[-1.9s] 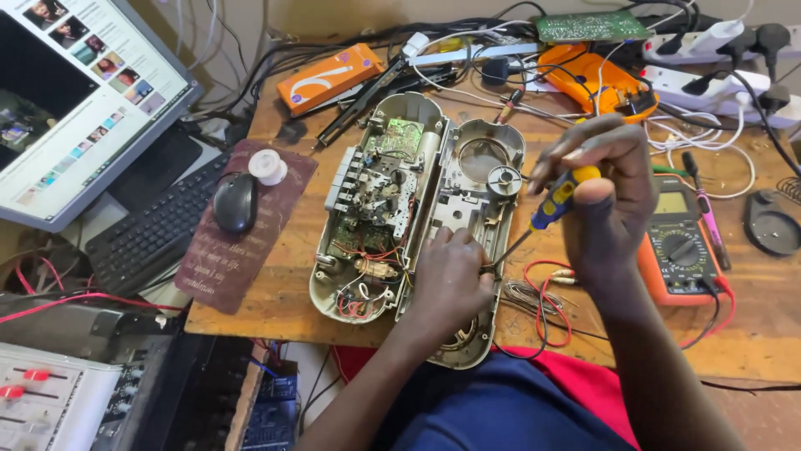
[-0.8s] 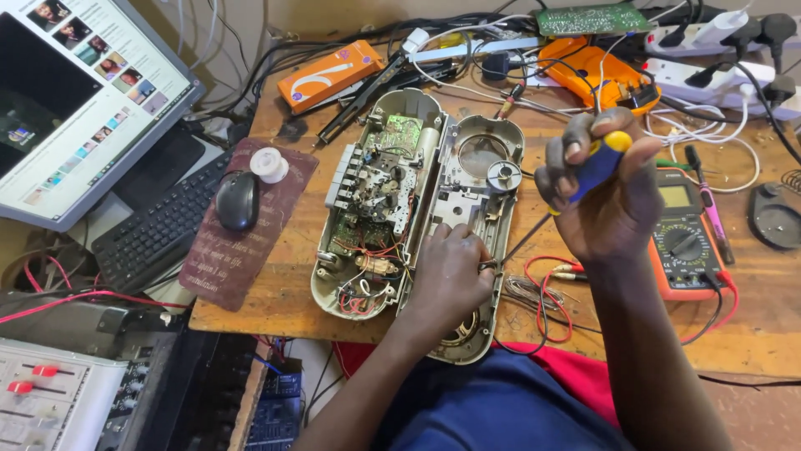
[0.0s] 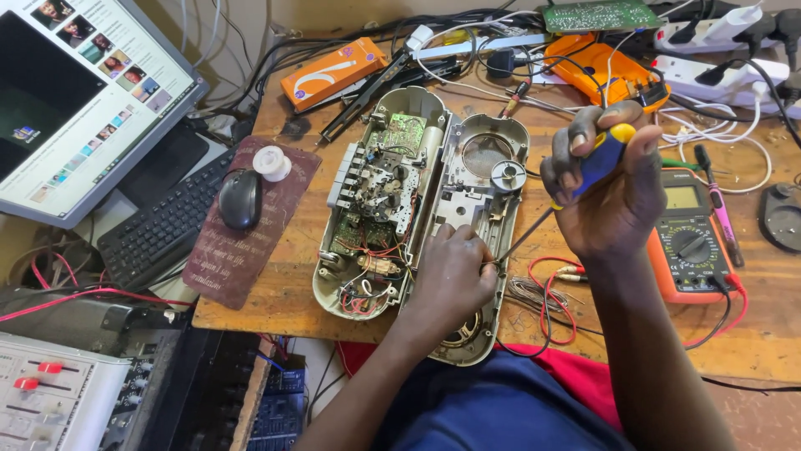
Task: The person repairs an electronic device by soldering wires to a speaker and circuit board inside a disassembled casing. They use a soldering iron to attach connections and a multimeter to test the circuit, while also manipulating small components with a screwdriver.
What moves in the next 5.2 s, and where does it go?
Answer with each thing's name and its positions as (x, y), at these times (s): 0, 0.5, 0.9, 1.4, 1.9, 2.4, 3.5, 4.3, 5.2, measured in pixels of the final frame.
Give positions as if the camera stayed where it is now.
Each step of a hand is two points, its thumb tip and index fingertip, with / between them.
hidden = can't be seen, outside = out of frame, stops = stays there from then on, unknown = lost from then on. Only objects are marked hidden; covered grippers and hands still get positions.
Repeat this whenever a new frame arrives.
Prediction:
blue and yellow long screwdriver: (563, 200) (568, 211) (560, 204) (549, 204) (555, 200) (547, 203) (553, 188) (618, 164) (587, 217)
left hand: (487, 265)/(484, 265) (489, 264)/(485, 263) (492, 265)/(486, 265) (490, 264)/(486, 265) (490, 264)/(486, 265) (491, 263)/(485, 264) (491, 263)/(486, 263) (494, 257)/(491, 260) (494, 248)/(493, 250)
right hand: (650, 131)/(607, 130) (679, 159)/(589, 152) (634, 143)/(565, 139) (602, 157)/(537, 141) (595, 151)/(541, 134) (595, 149)/(527, 144) (604, 121)/(512, 138) (617, 96)/(592, 90) (544, 214)/(556, 193)

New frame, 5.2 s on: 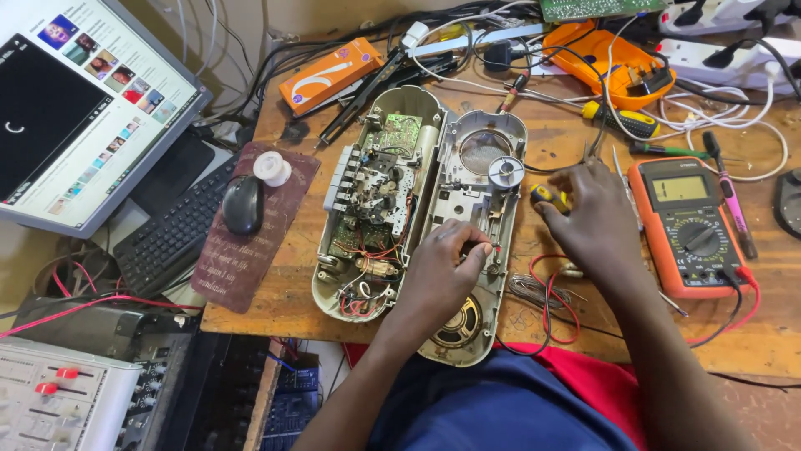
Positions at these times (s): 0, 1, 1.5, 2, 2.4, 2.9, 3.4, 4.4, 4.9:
thin wire with small metal tab: (493, 247) (499, 251) (499, 251) (496, 249) (501, 255) (482, 234) (483, 235) (495, 248) (494, 241)
left hand: (487, 248)/(486, 250) (491, 252)/(488, 251) (490, 255)/(488, 256) (491, 256)/(492, 255) (492, 259)/(490, 257) (477, 237)/(477, 236) (477, 242)/(476, 238) (485, 252)/(485, 253) (485, 245)/(482, 253)
right hand: (541, 210)/(554, 188) (508, 257)/(505, 250) (507, 257)/(507, 250) (506, 256)/(505, 246) (511, 231)/(510, 230) (534, 237)/(535, 231) (490, 243)/(486, 234) (511, 250)/(504, 257) (509, 248)/(500, 238)

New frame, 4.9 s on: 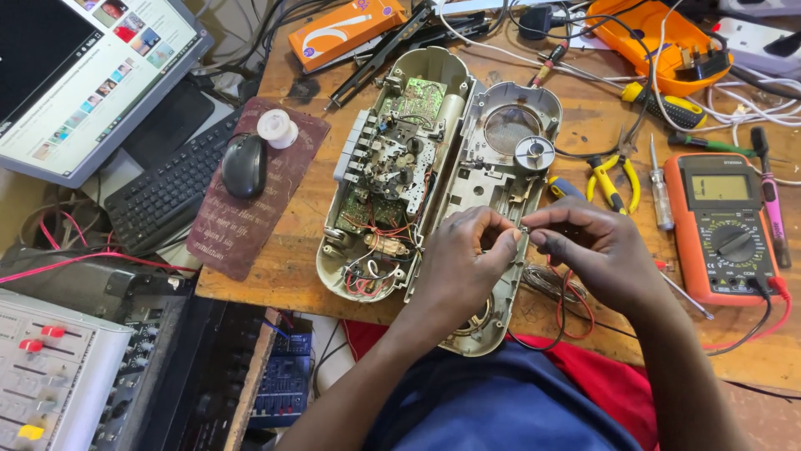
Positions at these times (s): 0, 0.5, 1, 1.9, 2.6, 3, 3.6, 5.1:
blue and grey soldering iron: hidden hidden outside hidden (614, 307) (607, 307) (604, 310) (605, 315)
thin wire with small metal tab: (522, 229) (520, 228) (528, 225) (543, 219) (534, 211) (533, 213) stops
left hand: (513, 234)/(508, 242) (512, 228)/(512, 232) (529, 236)/(527, 241) (539, 221)/(534, 220) (529, 211)/(526, 229) (526, 212)/(525, 228) stops
right hand: (536, 238)/(526, 226) (526, 237)/(527, 226) (756, 247)/(761, 246) outside (605, 317)/(636, 313) (599, 322)/(626, 317) (590, 327)/(617, 323) (595, 328)/(621, 326)

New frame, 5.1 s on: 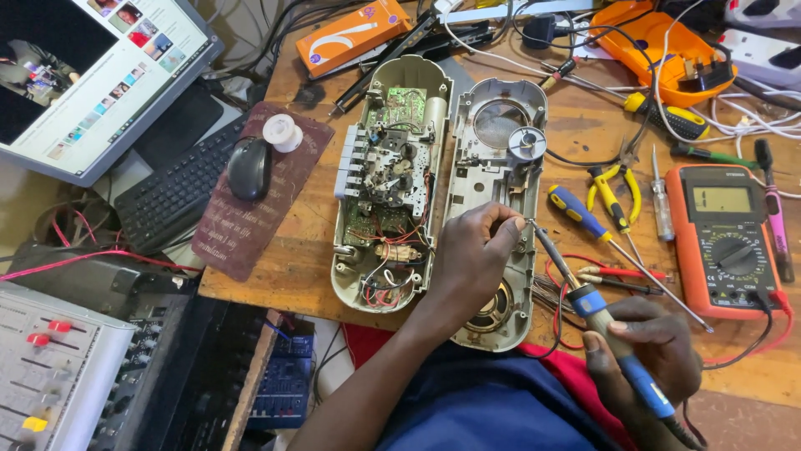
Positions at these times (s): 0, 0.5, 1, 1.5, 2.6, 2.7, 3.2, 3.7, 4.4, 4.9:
blue and grey soldering iron: (601, 321) (597, 323) (608, 325) outside (576, 215) (579, 216) (612, 307) (602, 314) (599, 318) (598, 323)
right hand: (592, 334)/(618, 333) (587, 336)/(614, 336) (604, 335)/(629, 334) (792, 339)/(775, 313) (536, 234)/(587, 208) (539, 234)/(591, 210) (607, 314)/(638, 317) (595, 324)/(622, 326) (592, 325)/(616, 330) (589, 330)/(613, 336)

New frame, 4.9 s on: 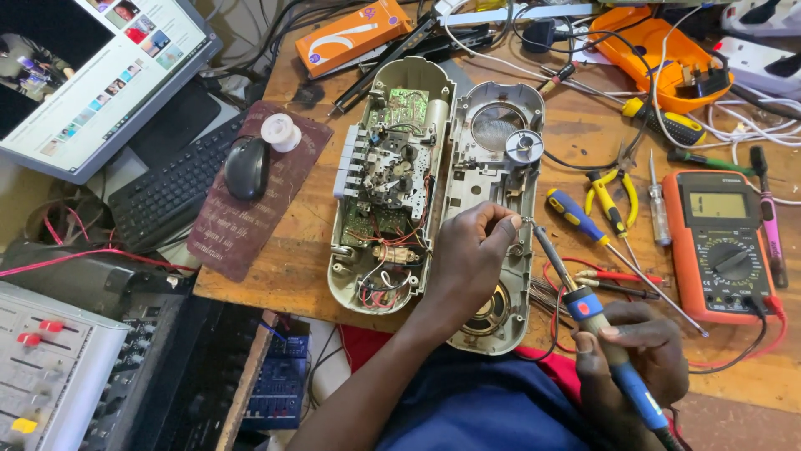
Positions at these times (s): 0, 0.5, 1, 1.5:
blue and grey soldering iron: (596, 324) (592, 321) (629, 322) (702, 312)
left hand: (515, 215)/(514, 237) (515, 217)/(516, 239) (511, 212)/(513, 232) (489, 225)/(509, 212)
right hand: (587, 331)/(610, 338) (584, 327)/(606, 335) (624, 329)/(648, 332) (693, 319)/(724, 324)

